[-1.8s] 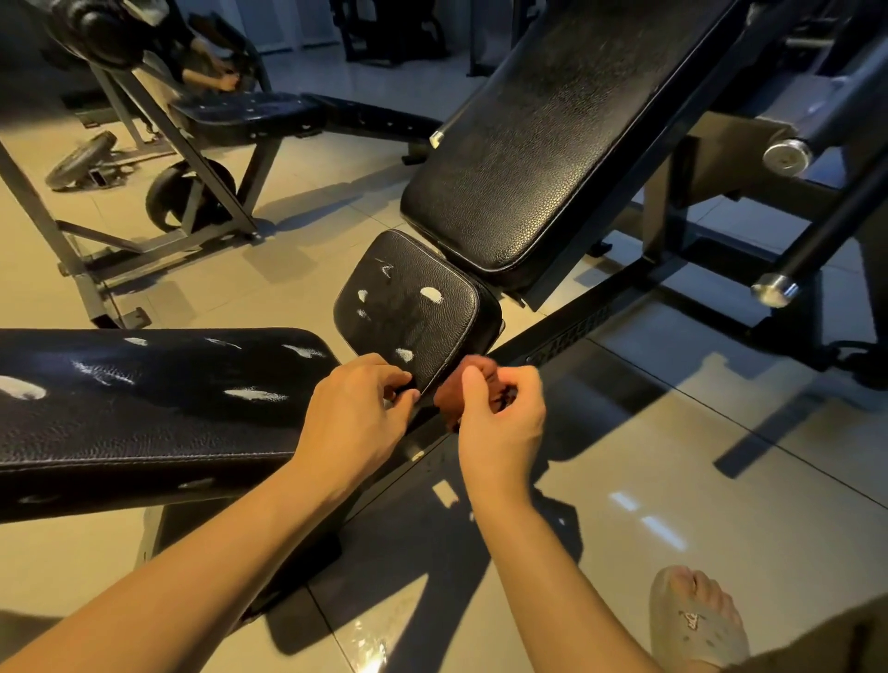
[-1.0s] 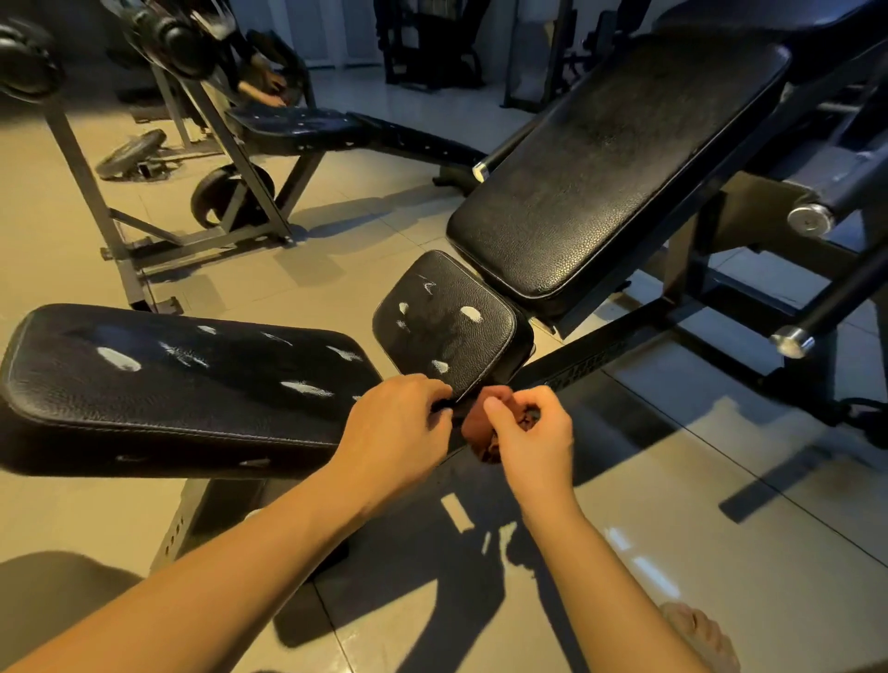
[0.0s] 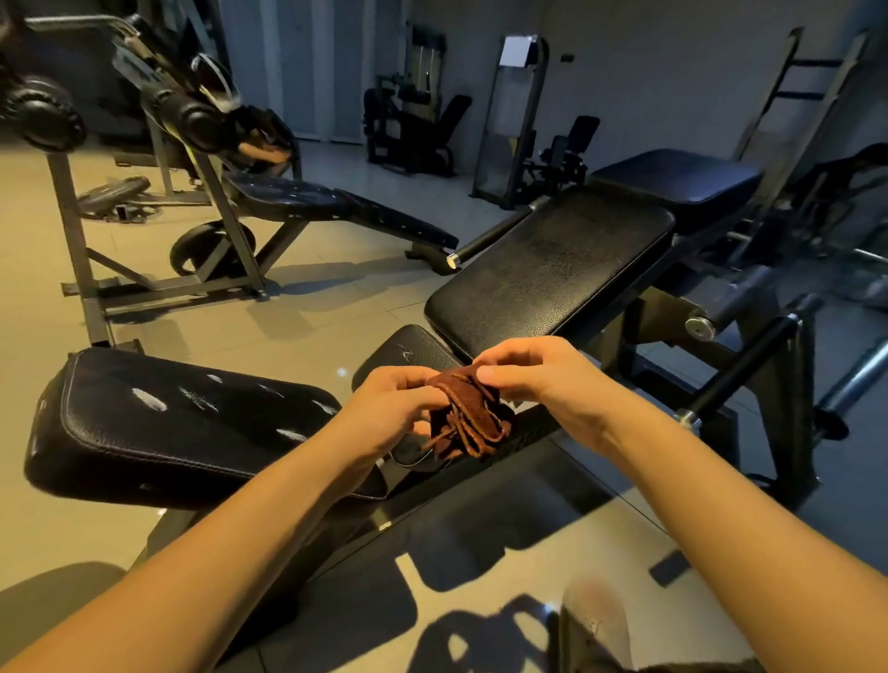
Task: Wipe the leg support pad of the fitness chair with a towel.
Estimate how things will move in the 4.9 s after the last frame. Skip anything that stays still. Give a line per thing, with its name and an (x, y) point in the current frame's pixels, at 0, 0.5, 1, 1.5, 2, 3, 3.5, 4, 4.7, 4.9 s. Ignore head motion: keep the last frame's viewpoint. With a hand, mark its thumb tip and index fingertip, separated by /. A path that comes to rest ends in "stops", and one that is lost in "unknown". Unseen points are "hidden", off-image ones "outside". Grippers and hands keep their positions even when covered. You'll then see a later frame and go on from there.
reddish-brown towel: (468, 412) (437, 391) (409, 384) (413, 377) (405, 354) (436, 375) (436, 381) (395, 357) (436, 373) (400, 368)
left hand: (444, 394)/(459, 402) (436, 368)/(434, 367) (397, 369)/(402, 364) (415, 360)/(413, 355) (416, 353)/(411, 348) (444, 381)/(445, 368) (449, 391)/(449, 376) (402, 345)/(399, 345) (440, 380)/(448, 370) (402, 373)/(404, 367)
right hand: (477, 369)/(470, 368) (444, 355)/(442, 368) (456, 335)/(455, 335) (463, 394)/(448, 347) (471, 405)/(454, 347) (472, 411)/(461, 353) (472, 408)/(459, 348) (470, 412)/(455, 349) (470, 413)/(456, 337) (469, 413)/(453, 341)

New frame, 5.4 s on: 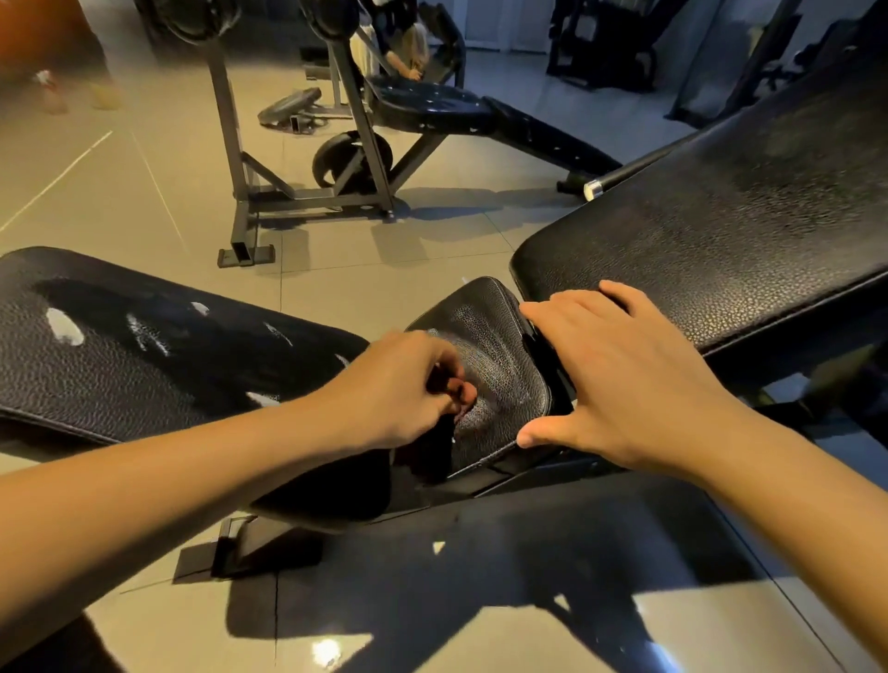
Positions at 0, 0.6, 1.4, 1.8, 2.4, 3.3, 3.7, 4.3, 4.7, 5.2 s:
reddish-brown towel: (459, 394) (437, 381) (475, 361) (499, 366) (435, 306) (488, 304) (493, 398) (430, 393) (463, 445) (462, 385)
left hand: (448, 395)/(458, 386) (437, 386)/(435, 382) (474, 370)/(484, 362) (493, 373)/(509, 354) (438, 302)/(436, 301) (493, 311)/(501, 304) (485, 416)/(507, 390) (429, 396)/(435, 386) (461, 445)/(463, 437) (461, 370)/(468, 352)
right hand: (515, 443)/(529, 315) (514, 446)/(528, 324) (512, 438)/(555, 326) (525, 434)/(559, 324) (524, 439)/(558, 329) (525, 440)/(557, 325) (525, 440)/(558, 310) (523, 443)/(554, 315) stops

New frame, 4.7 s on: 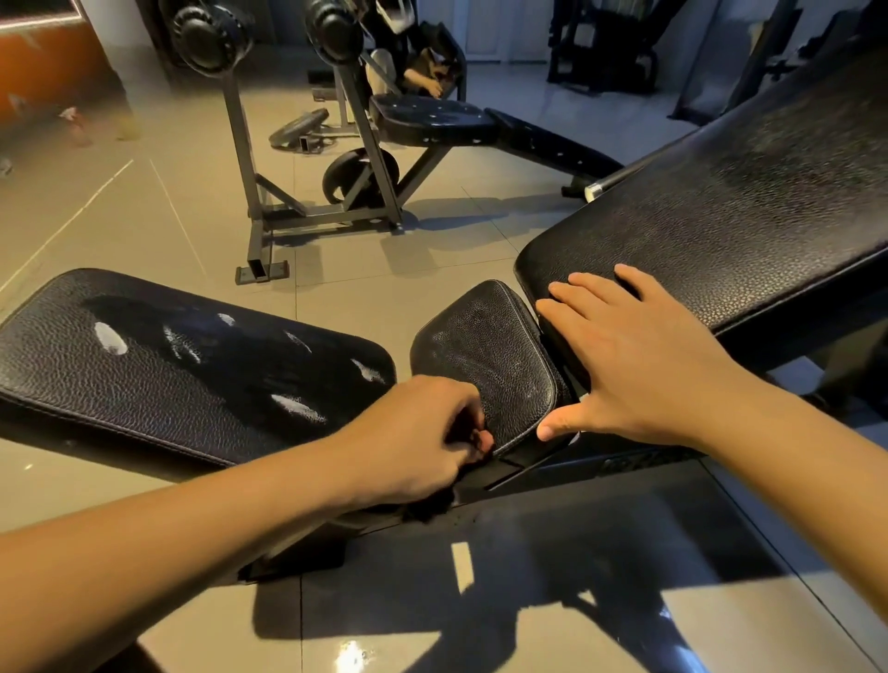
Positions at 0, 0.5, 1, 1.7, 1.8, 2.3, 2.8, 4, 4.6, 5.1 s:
reddish-brown towel: (476, 438) (473, 382) (441, 349) (518, 382) (466, 337) (461, 323) (443, 305) (432, 364) (482, 413) (443, 357)
left hand: (474, 438)/(475, 431) (471, 368)/(478, 351) (448, 330)/(446, 329) (517, 393)/(534, 369) (471, 343)/(475, 331) (469, 305)/(472, 304) (449, 301)/(450, 301) (433, 372)/(439, 360) (480, 404)/(493, 387) (450, 344)/(457, 340)

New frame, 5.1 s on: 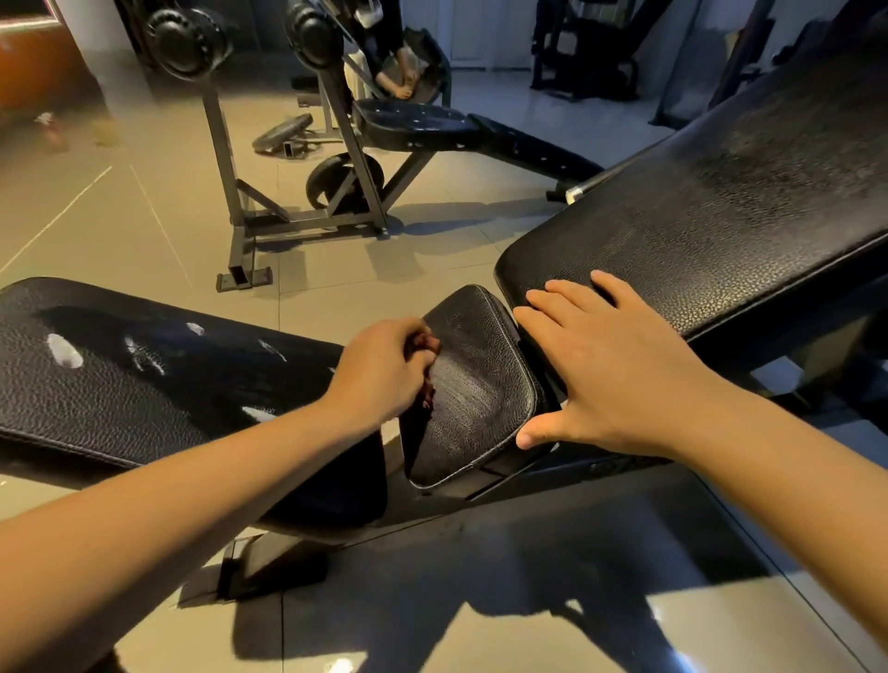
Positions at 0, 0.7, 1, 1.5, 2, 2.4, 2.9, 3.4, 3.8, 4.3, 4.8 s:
reddish-brown towel: (423, 364) (487, 403) (452, 370) (501, 414) (462, 394) (433, 363) (423, 362) (471, 364) (466, 342) (508, 359) hidden
left hand: (430, 351)/(437, 346) (488, 396)/(497, 381) (458, 370)/(464, 360) (506, 401)/(519, 387) (469, 375)/(479, 362) (472, 351)/(454, 337) (439, 353)/(422, 362) (482, 373)/(476, 366) (480, 347)/(469, 349) (520, 368)/(510, 363) (449, 317)/(439, 319)

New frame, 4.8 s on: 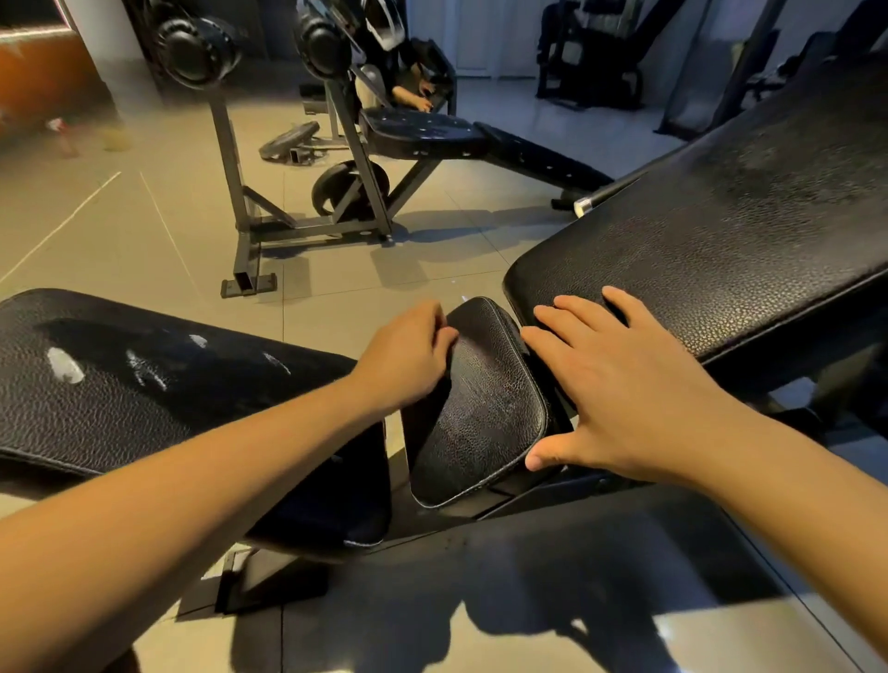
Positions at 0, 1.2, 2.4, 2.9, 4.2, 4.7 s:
reddish-brown towel: hidden (517, 422) (511, 394) (447, 340) (519, 397) (408, 327)
left hand: (456, 330)/(445, 332) (524, 432)/(510, 429) (527, 399)/(517, 398) (468, 342)/(456, 346) (538, 396)/(525, 404) (404, 287)/(384, 273)
right hand: (522, 461)/(543, 347) (520, 465)/(543, 347) (518, 465)/(539, 343) (519, 469)/(535, 340) (518, 463)/(528, 324) (514, 467)/(518, 319)

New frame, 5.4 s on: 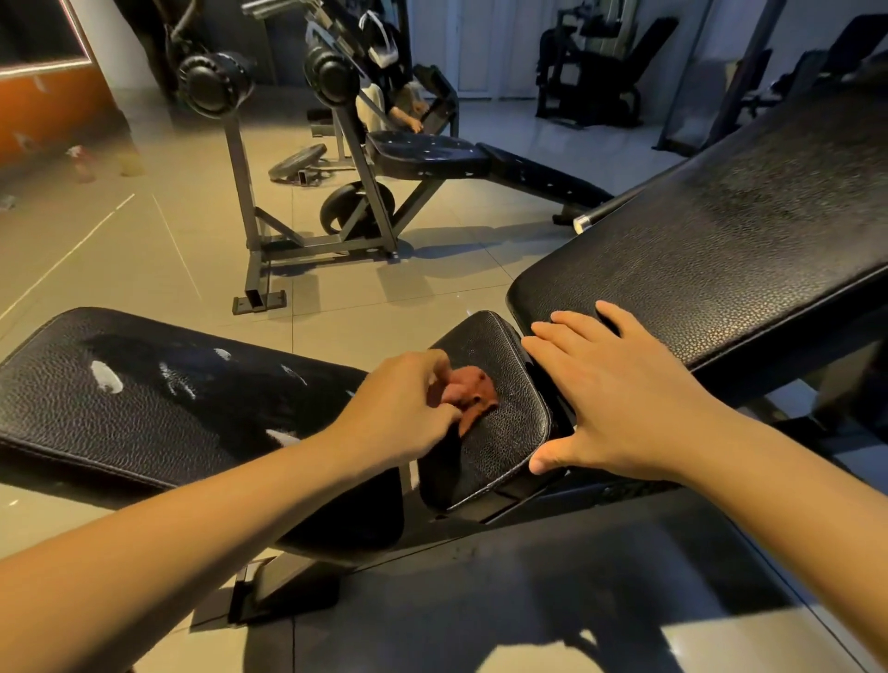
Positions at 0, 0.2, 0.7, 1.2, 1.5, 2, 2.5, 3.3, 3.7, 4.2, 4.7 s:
reddish-brown towel: (468, 393) (447, 373) (478, 423) (456, 379) (530, 411) (466, 374) (470, 376) (453, 390) (456, 362) (438, 366) (437, 365)
left hand: (455, 405)/(446, 394) (451, 383)/(438, 375) (465, 428)/(461, 421) (453, 380)/(442, 384) (519, 419)/(538, 381) (460, 383)/(472, 363) (460, 361)/(471, 372) (431, 344)/(443, 353) (468, 343)/(474, 313) (411, 312)/(429, 324) (424, 320)/(433, 320)
right hand: (526, 469)/(543, 354) (524, 471)/(535, 346) (526, 472)/(541, 356) (522, 469)/(536, 354) (526, 467)/(538, 353) (526, 471)/(532, 345) (494, 385)/(509, 359) (482, 350)/(500, 374) (481, 311)/(466, 326) (463, 345)/(477, 348) (452, 305)/(455, 306)

